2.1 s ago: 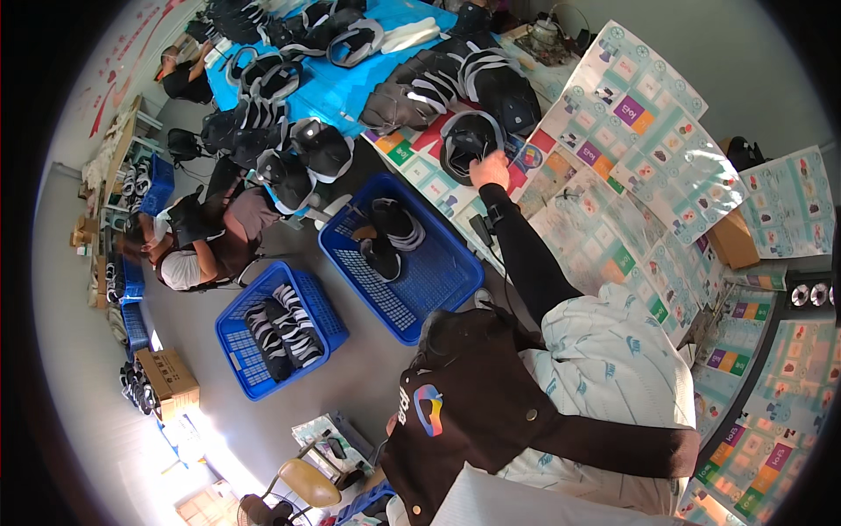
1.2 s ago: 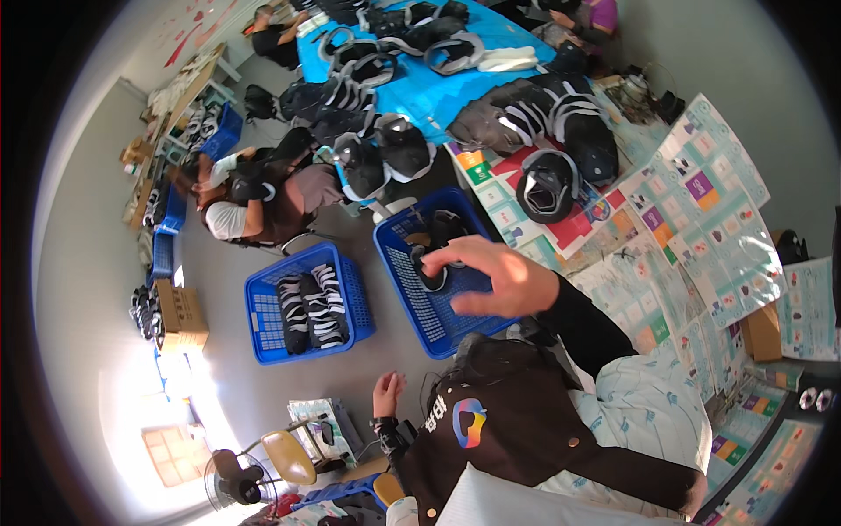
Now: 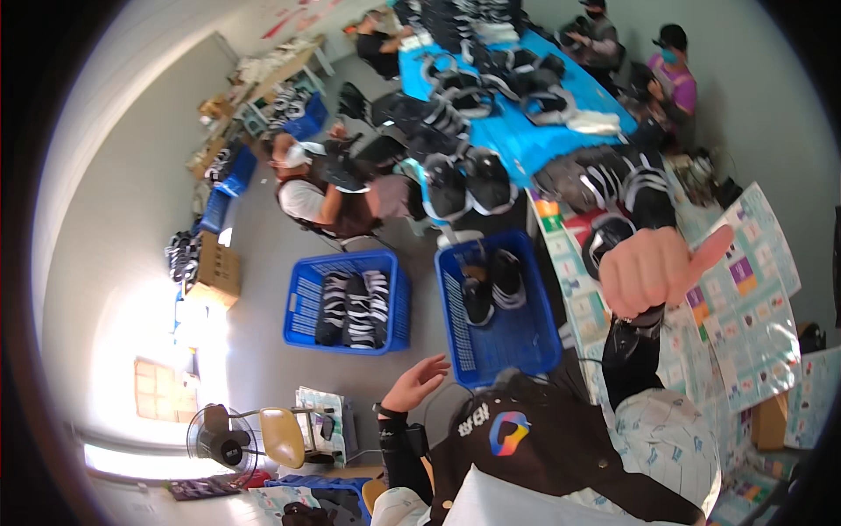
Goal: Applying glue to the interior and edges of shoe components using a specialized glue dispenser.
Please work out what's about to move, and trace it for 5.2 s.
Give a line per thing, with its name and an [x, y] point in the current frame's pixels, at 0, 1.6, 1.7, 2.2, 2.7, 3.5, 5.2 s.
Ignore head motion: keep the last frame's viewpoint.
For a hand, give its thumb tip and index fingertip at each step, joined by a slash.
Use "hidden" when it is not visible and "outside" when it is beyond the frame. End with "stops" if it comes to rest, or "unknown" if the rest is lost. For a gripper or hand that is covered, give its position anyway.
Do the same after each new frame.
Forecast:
left hand: [440, 370]/[442, 350] [427, 391]/[435, 386] [427, 392]/[435, 388] [430, 387]/[438, 383] [458, 364]/[464, 360] [459, 327]/[469, 320] [439, 354]/[447, 342]
right hand: [725, 232]/[667, 302] [601, 255]/[604, 253] [601, 256]/[604, 254] [610, 251]/[609, 244] [600, 258]/[603, 253] [505, 265]/[514, 249] [506, 255]/[507, 244]

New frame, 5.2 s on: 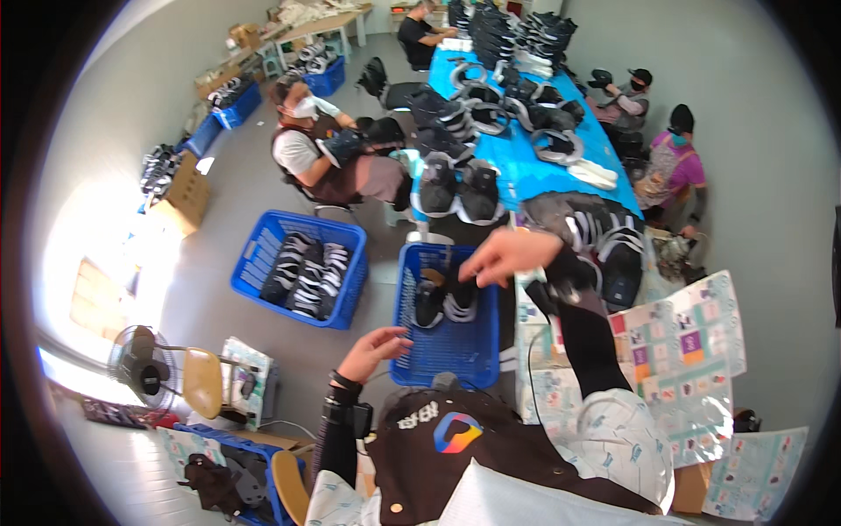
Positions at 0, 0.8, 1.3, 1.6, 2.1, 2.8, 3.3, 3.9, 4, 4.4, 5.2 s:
stack of black and grey shoe uppers: hidden [577, 278] [543, 281] [523, 268] [542, 293] [568, 317] [496, 270] [565, 279] stops
black shoe upper with grey lining: hidden hidden hidden hidden hidden hidden [637, 327] [610, 393] [616, 403] [569, 378] [484, 417]
left hand: [400, 333]/[408, 325] [424, 348]/[428, 347] [508, 301]/[505, 294] [517, 282]/[519, 277] [517, 309]/[521, 304] [517, 264]/[519, 288] [460, 245]/[477, 249] [539, 248]/[551, 262] [541, 248]/[543, 265] [577, 301]/[587, 286] [526, 374]/[526, 368]
right hand: [500, 255]/[503, 246] [566, 290]/[568, 289] [566, 281]/[569, 272] [555, 282]/[555, 273] [563, 326]/[568, 325] [591, 349]/[598, 345] [638, 359]/[641, 357] [634, 409]/[634, 405] [639, 415]/[638, 411] [626, 381]/[619, 376] [552, 413]/[552, 415]

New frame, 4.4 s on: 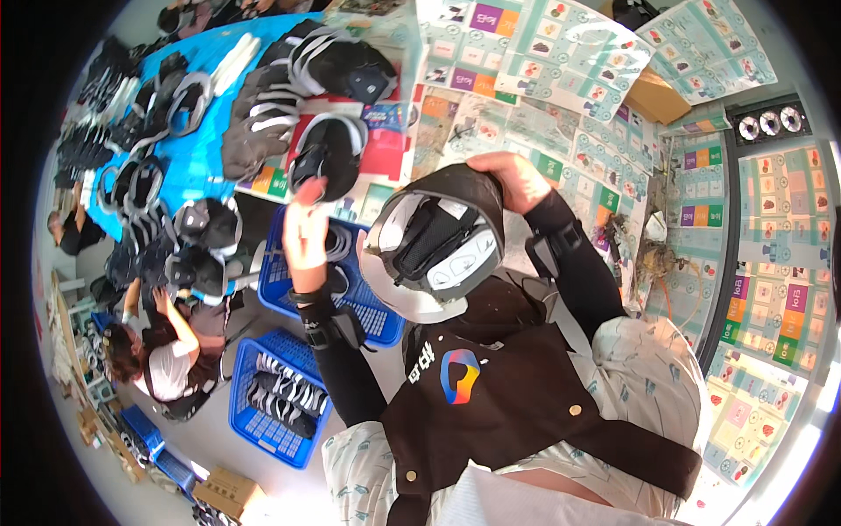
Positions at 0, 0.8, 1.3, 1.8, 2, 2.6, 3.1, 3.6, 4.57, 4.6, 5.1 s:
black shoe upper with grey lining: [434, 241] [448, 357] [508, 339] [601, 326] [625, 328] [570, 213] [565, 218] [531, 207] [521, 204] stops
glue dispenser gun with orange hose: [614, 239] [614, 239] [614, 239] [614, 239] [614, 239] [614, 239] [614, 239] [630, 230] [644, 238] [642, 240] [652, 235]
left hand: [330, 210]/[315, 184] [409, 303]/[403, 293] [473, 275]/[469, 278] [599, 259]/[594, 263] [616, 265]/[611, 266] [554, 223]/[571, 220] [538, 200]/[527, 194] [517, 185]/[506, 182] [508, 183]/[496, 181] stops
right hand: [475, 160]/[462, 163] [471, 292]/[474, 284] [547, 281]/[545, 278] [633, 259]/[628, 264] [661, 275]/[655, 270] [619, 231]/[616, 219] [565, 251]/[558, 250] [597, 240]/[605, 230] [608, 241]/[603, 234] [607, 243]/[602, 236] [616, 244]/[612, 238]

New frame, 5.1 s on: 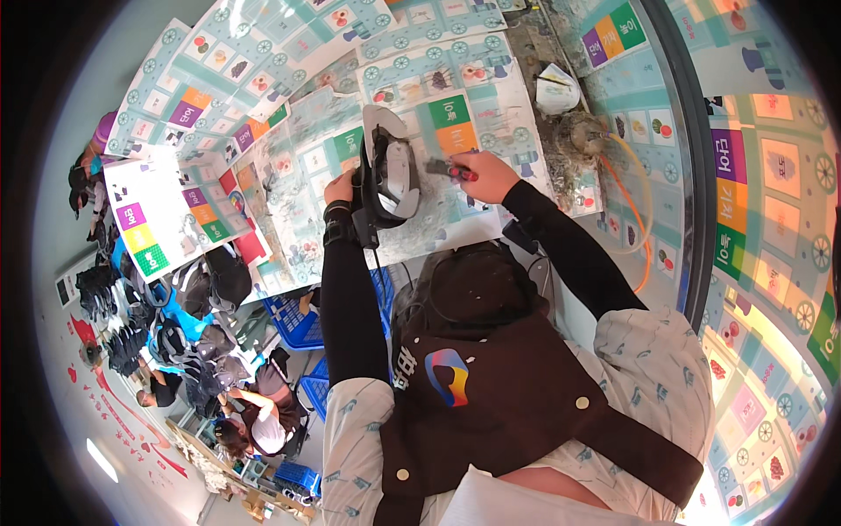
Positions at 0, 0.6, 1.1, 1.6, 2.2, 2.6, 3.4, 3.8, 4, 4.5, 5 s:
black shoe upper with grey lining: [385, 170] [389, 163] [376, 165] [383, 166] [382, 190] [375, 189] [373, 204] stops
glue dispenser gun with orange hose: [457, 171] [473, 167] [441, 185] [460, 174] [463, 199] [437, 197] [434, 211] [433, 197] [429, 198] [437, 208] [442, 214]
left hand: [352, 168]/[347, 173] [344, 163]/[349, 160] [340, 162]/[336, 168] [347, 169]/[344, 175] [352, 170]/[357, 164] [342, 171]/[343, 167] [340, 171]/[344, 181] [346, 184]/[344, 189] [344, 190]/[342, 193] stops
right hand: [464, 180]/[457, 174] [474, 185]/[461, 172] [449, 187]/[442, 179] [462, 186]/[454, 176] [470, 202]/[460, 193] [443, 198]/[438, 191] [446, 209]/[437, 198] [441, 200]/[430, 192] [437, 202]/[428, 195] [444, 214]/[434, 206] [449, 219]/[442, 213]

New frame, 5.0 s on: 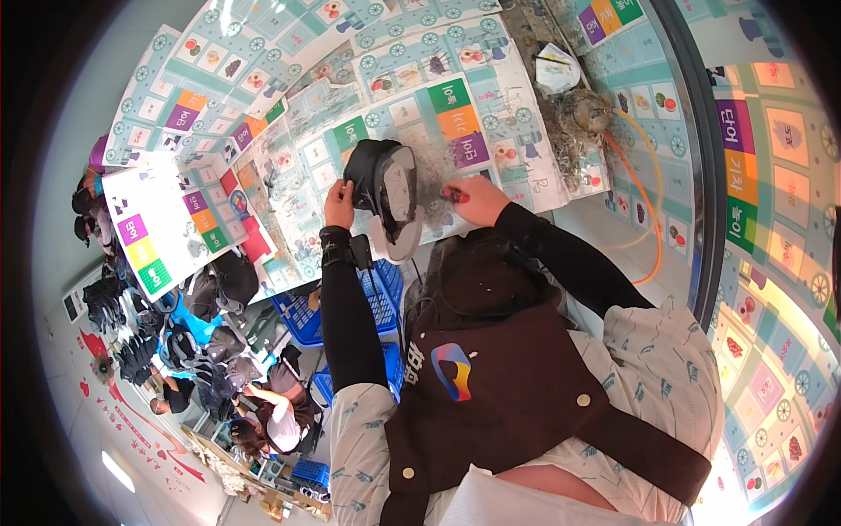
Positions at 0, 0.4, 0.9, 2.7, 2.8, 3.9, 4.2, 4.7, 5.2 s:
black shoe upper with grey lining: [385, 192] [381, 193] [396, 176] [352, 121] [355, 124] [378, 167] [380, 163] [363, 226] [368, 361]
glue dispenser gun with orange hose: [449, 195] [451, 214] [504, 156] [469, 147] [462, 151] hidden hidden [497, 120] [370, 521]
left hand: [351, 180]/[348, 181] [352, 177]/[348, 177] [383, 184]/[360, 177] [374, 125]/[373, 111] [379, 127]/[378, 113] [413, 188]/[396, 175] [415, 186]/[398, 173] [339, 261]/[328, 259] [375, 360]/[372, 362]
right hand: [457, 202]/[449, 196] [459, 216]/[452, 205] [499, 168]/[495, 154] [478, 153]/[467, 145] [475, 154]/[466, 146] [485, 177]/[468, 160] [491, 183]/[474, 170] [494, 137]/[493, 115] [391, 512]/[350, 524]

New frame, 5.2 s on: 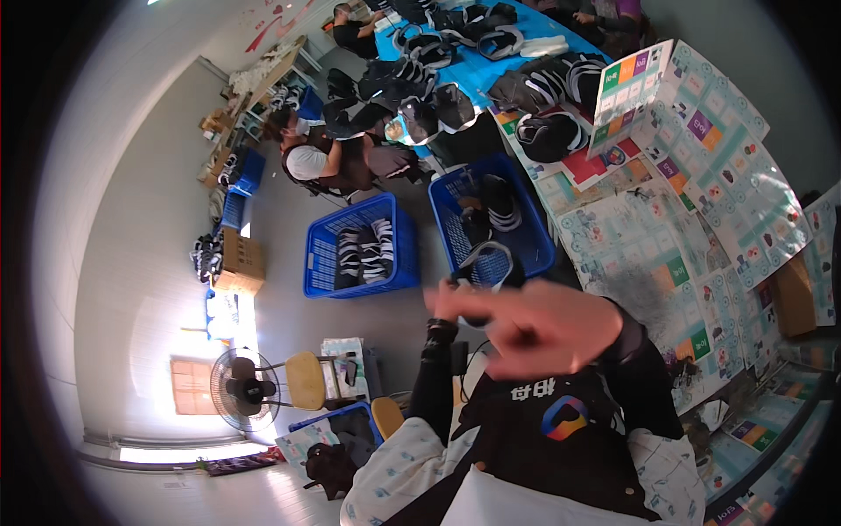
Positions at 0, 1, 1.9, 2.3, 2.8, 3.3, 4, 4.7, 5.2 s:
black shoe upper with grey lining: [486, 270] [463, 311] [468, 309] [465, 297] [470, 307] [472, 328] [494, 286] [510, 287] [534, 275]
left hand: [490, 279]/[482, 273] [441, 313]/[435, 313] [442, 314]/[436, 314] [443, 298]/[437, 296] [449, 306]/[443, 306] [451, 328]/[446, 330] [463, 295]/[457, 291] [472, 293]/[468, 285] [500, 266]/[499, 265]
right hand: [534, 351]/[487, 275] [466, 306]/[439, 226] [572, 292]/[550, 239] [631, 196]/[510, 96] [433, 284]/[424, 307] [448, 282]/[430, 229] [532, 255]/[535, 258] [537, 240]/[543, 259] [637, 311]/[647, 302]

